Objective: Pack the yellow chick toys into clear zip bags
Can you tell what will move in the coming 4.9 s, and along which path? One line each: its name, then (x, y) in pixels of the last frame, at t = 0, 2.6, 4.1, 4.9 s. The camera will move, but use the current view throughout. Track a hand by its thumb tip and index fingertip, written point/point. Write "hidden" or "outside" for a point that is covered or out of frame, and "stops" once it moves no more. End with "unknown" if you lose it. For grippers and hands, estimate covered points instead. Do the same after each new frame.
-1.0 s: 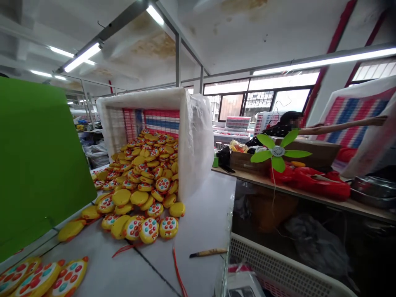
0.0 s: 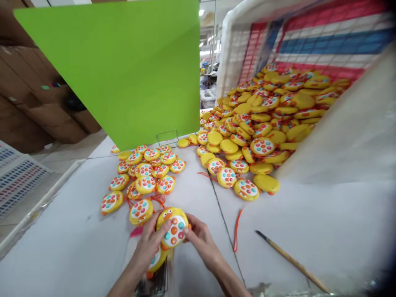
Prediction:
yellow chick toy: (172, 227) (167, 182) stops
yellow chick toy: hidden (179, 161) (181, 196) (168, 154)
left hand: (169, 220)/(166, 210) (178, 155)/(177, 155) unknown
right hand: (181, 227)/(177, 216) (194, 184)/(188, 189) (190, 187)/(183, 189) unknown

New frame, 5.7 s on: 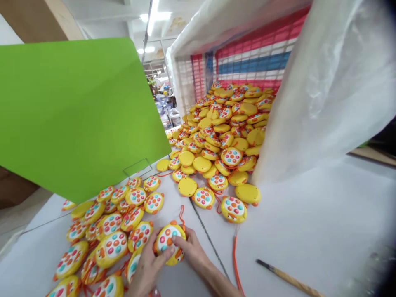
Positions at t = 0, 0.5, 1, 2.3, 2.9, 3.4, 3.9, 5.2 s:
yellow chick toy: (170, 243) (163, 243) (159, 255) (162, 255) (118, 209) stops
yellow chick toy: (187, 186) (187, 186) (187, 186) (187, 186) (187, 186) (178, 188) (164, 257) outside
right hand: (172, 236)/(170, 231) (172, 234)/(166, 236) (172, 238)/(166, 243) (168, 246)/(161, 239) (170, 239)/(170, 237) (174, 232)/(173, 232) (173, 236)/(168, 239) outside

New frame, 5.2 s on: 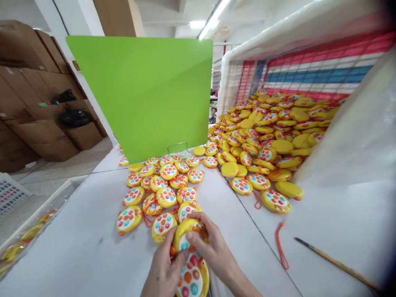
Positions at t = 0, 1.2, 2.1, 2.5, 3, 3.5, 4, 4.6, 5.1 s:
yellow chick toy: (189, 237) (184, 251) (183, 263) (144, 220) (107, 180) stops
yellow chick toy: (192, 279) (192, 279) (192, 279) (192, 279) (196, 273) (195, 269) (171, 183) stops
left hand: (186, 245)/(181, 225) (181, 267)/(175, 235) (169, 267)/(170, 245) (153, 229)/(157, 226) (187, 264)/(188, 259) (184, 266)/(189, 255) (179, 284)/(172, 258) (173, 290)/(170, 260) (176, 263)/(172, 239)
right hand: (189, 231)/(191, 217) (181, 246)/(182, 231) (182, 270)/(180, 257) (210, 286)/(206, 264) outside/(199, 254) (209, 274)/(203, 251) (195, 222)/(195, 205) (201, 288)/(202, 250) (207, 235)/(208, 213)

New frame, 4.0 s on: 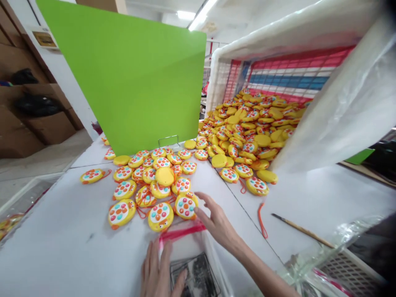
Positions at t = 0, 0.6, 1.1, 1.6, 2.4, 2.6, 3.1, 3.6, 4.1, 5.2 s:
yellow chick toy: (186, 205) (186, 205) (186, 205) (192, 204) (182, 224) (182, 226) (182, 232) (184, 233) (180, 232) hidden
thin wooden-handled tool: (303, 230) (303, 230) (303, 230) (305, 233) (230, 233) (229, 238) (226, 244) (227, 248) (226, 246) hidden
left hand: (178, 265)/(171, 243) (173, 271)/(169, 245) (176, 246)/(171, 225) (185, 211)/(194, 197) (183, 225)/(178, 206) (183, 228)/(177, 208) (183, 234)/(177, 214) (181, 236)/(180, 215) (181, 235)/(175, 214) unknown
right hand: (194, 206)/(192, 192) (200, 264)/(200, 231) (203, 218)/(203, 199) (294, 225)/(286, 221) (212, 226)/(209, 231) (207, 229)/(210, 239) (200, 236)/(201, 244) (201, 237)/(203, 246) (201, 236)/(204, 243) (203, 238)/(203, 239)

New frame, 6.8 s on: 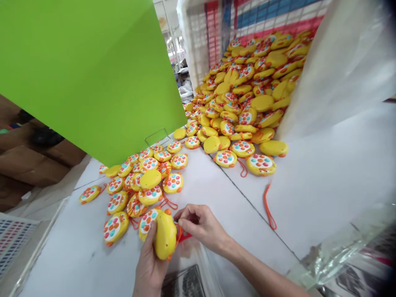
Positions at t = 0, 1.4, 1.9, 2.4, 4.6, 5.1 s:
yellow chick toy: (165, 235) (164, 247) (166, 244) stops
left hand: (160, 224)/(161, 212) (162, 228)/(165, 222) (169, 225)/(169, 226) (173, 227)/(169, 236) (168, 225)/(171, 227) (166, 225)/(166, 223)
right hand: (180, 222)/(182, 228) (179, 231)/(185, 236) (179, 231)/(184, 236) (181, 229)/(185, 234) (179, 230)/(185, 235) (178, 226)/(182, 231)

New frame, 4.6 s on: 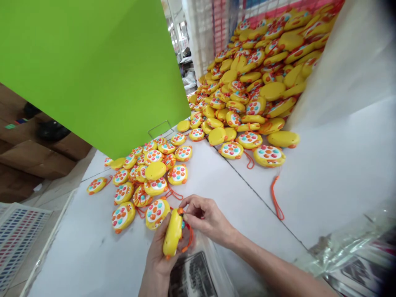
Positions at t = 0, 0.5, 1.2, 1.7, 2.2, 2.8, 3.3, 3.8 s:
yellow chick toy: (173, 233) (173, 232) (139, 181) (132, 186) stops
yellow chick toy: (231, 149) (231, 149) (231, 149) (228, 149) (174, 206) (168, 219) (165, 223) (165, 231)
thin wooden-handled tool: (199, 215) (197, 214) (395, 191) (364, 193) stops
left hand: (174, 214)/(177, 216) (172, 214)/(173, 213) (130, 177)/(128, 179) (146, 184)/(140, 180) (175, 200)/(181, 195) (166, 212)/(170, 205) (180, 224)/(160, 203) (178, 232)/(162, 208)
right hand: (186, 219)/(192, 224) (185, 215)/(189, 220) (327, 171)/(325, 173) (235, 159)/(226, 148) (188, 214)/(174, 196) (186, 189)/(181, 195) (174, 214)/(174, 207) (173, 217)/(180, 215)

